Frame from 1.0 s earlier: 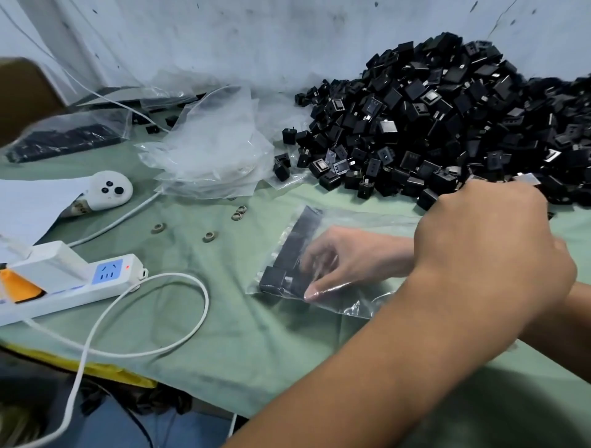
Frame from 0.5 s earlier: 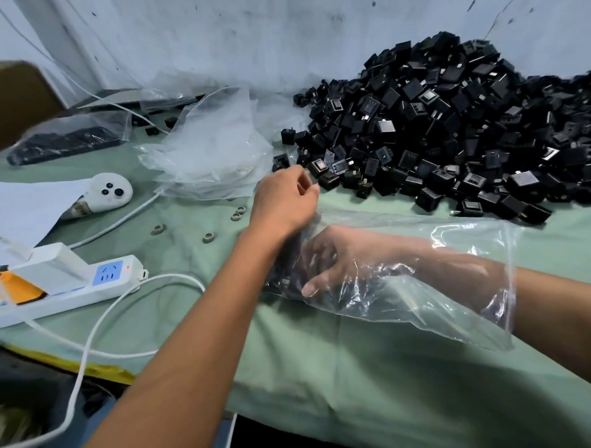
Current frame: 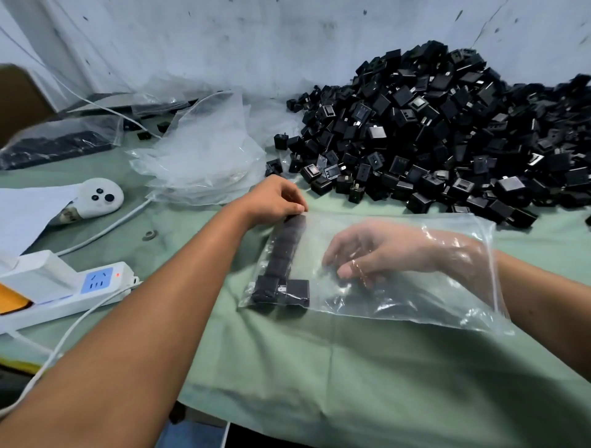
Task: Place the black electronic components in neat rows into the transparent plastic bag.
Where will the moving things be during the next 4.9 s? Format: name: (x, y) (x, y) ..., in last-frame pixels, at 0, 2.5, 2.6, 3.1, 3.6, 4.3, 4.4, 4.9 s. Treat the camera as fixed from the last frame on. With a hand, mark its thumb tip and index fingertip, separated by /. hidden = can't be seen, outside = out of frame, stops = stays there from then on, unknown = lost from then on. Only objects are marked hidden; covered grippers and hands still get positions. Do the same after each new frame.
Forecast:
transparent zip plastic bag: (379, 268) (388, 276) (392, 275) (384, 276) (382, 277) (387, 279) (390, 277) (369, 272)
black plug adapter: hidden hidden (312, 259) (309, 269) (305, 272) (311, 271) stops
left hand: (298, 210)/(303, 212) (350, 202)/(353, 206) (301, 204)/(301, 207) (278, 216)/(274, 218) (275, 215)/(272, 218) (321, 207)/(324, 201) (332, 206)/(332, 202) (501, 234)/(461, 237)
right hand: (337, 272)/(327, 265) (319, 261)/(317, 257) (315, 258)/(315, 253) (312, 264)/(309, 267) (321, 273)/(309, 259) (353, 283)/(330, 246) (387, 282)/(360, 252) (509, 216)/(517, 211)

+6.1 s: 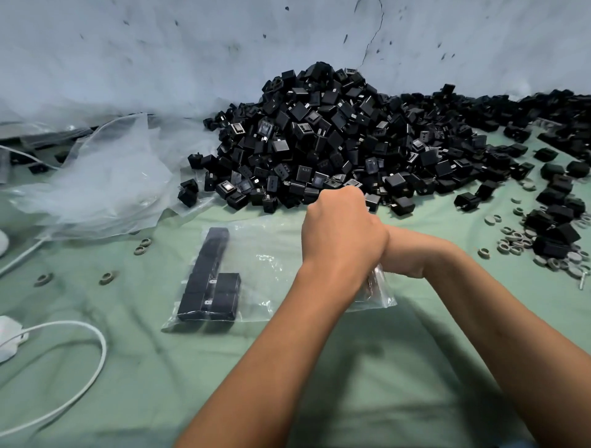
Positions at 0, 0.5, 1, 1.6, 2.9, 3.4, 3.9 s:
transparent zip plastic bag: (282, 272) (285, 269) (295, 270) (296, 271) (279, 276) stops
black plug adapter: (334, 245) (291, 274) (256, 263) (231, 266) stops
black plug adapter: (403, 206) (403, 206) (403, 206) (403, 206) (401, 208) (396, 210) (398, 222)
left hand: (360, 210)/(357, 215) (289, 179)/(284, 208) (180, 227)/(181, 232) (192, 233)/(188, 236) (351, 212)/(338, 221) (360, 236)/(353, 234) (345, 239)/(346, 237)
right hand: (353, 268)/(344, 275) (292, 282)/(289, 277) (259, 261)/(260, 260) (232, 265)/(238, 262) (396, 222)/(399, 206) (387, 225)/(383, 207) (394, 224)/(393, 205)

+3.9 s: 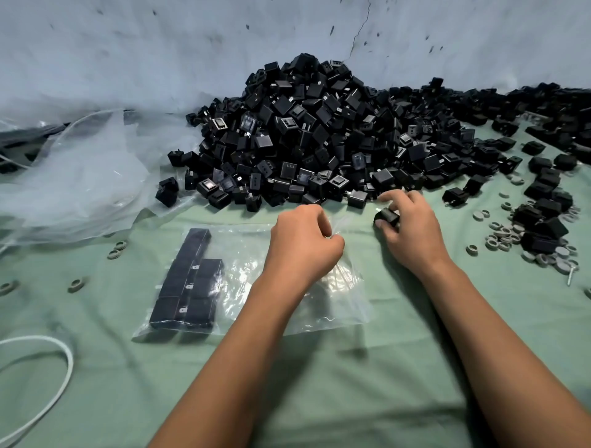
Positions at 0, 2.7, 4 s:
transparent zip plastic bag: (259, 280) (284, 275) (278, 281)
black plug adapter: (386, 219) (214, 251) (214, 251)
black plug adapter: (166, 195) hidden (179, 177)
left hand: (329, 239)/(331, 237) (168, 199)/(169, 197) (186, 190)/(172, 180)
right hand: (382, 222)/(381, 201) (247, 248)/(229, 230) (363, 223)/(351, 226)

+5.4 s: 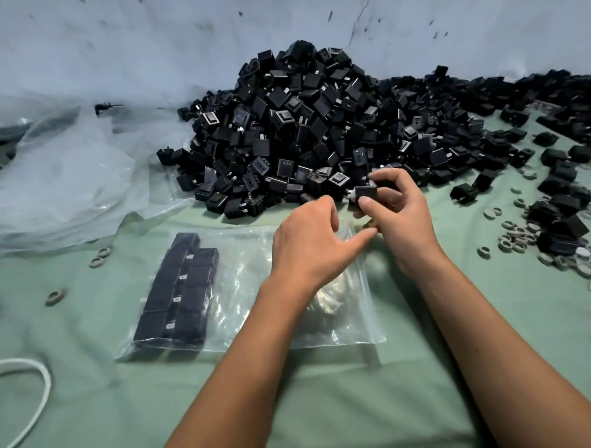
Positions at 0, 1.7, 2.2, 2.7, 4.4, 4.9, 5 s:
transparent zip plastic bag: (259, 291) (255, 289) (257, 289) (286, 284) (281, 283) stops
black plug adapter: (366, 194) hidden hidden hidden (208, 240) stops
left hand: (376, 227)/(332, 228) (344, 207)/(324, 232) (346, 207)/(328, 231) (216, 188)/(216, 203) (188, 217)/(192, 220) (146, 224)/(168, 220) (135, 229)/(159, 224)

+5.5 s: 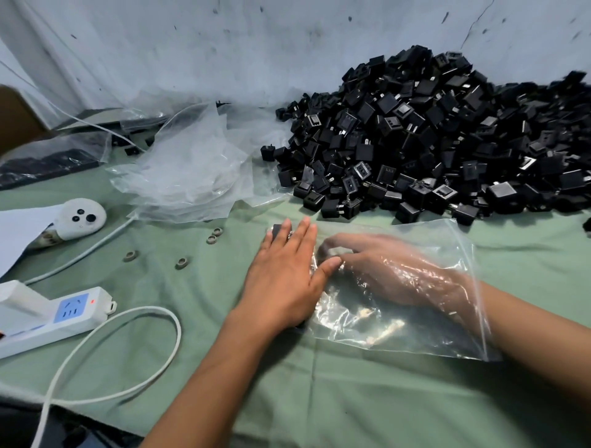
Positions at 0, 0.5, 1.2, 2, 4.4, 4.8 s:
black plug adapter: hidden hidden (459, 202) (420, 302) (320, 314) (320, 314)
black plug adapter: hidden hidden hidden (504, 246) hidden (485, 241)
right hand: (332, 271)/(319, 265) (504, 252)/(473, 256) (447, 206)/(441, 192) (434, 302)/(420, 298) unknown

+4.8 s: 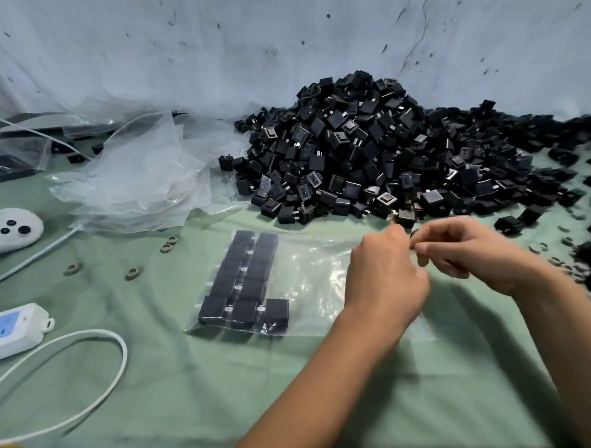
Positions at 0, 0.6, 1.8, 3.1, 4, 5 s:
transparent zip plastic bag: (314, 285) (316, 285) (335, 277) (327, 283) (327, 285) (313, 289)
black plug adapter: (417, 238) (425, 251) (298, 279) (286, 295) stops
left hand: (409, 257)/(406, 252) (408, 265)/(406, 264) (255, 222)/(253, 225) (202, 238)/(208, 252) (203, 238)/(210, 253) (421, 270)/(400, 257)
right hand: (417, 248)/(412, 250) (414, 260)/(415, 246) (291, 275)/(294, 274) (297, 309)/(289, 287) (308, 298)/(292, 278) (395, 230)/(412, 220)

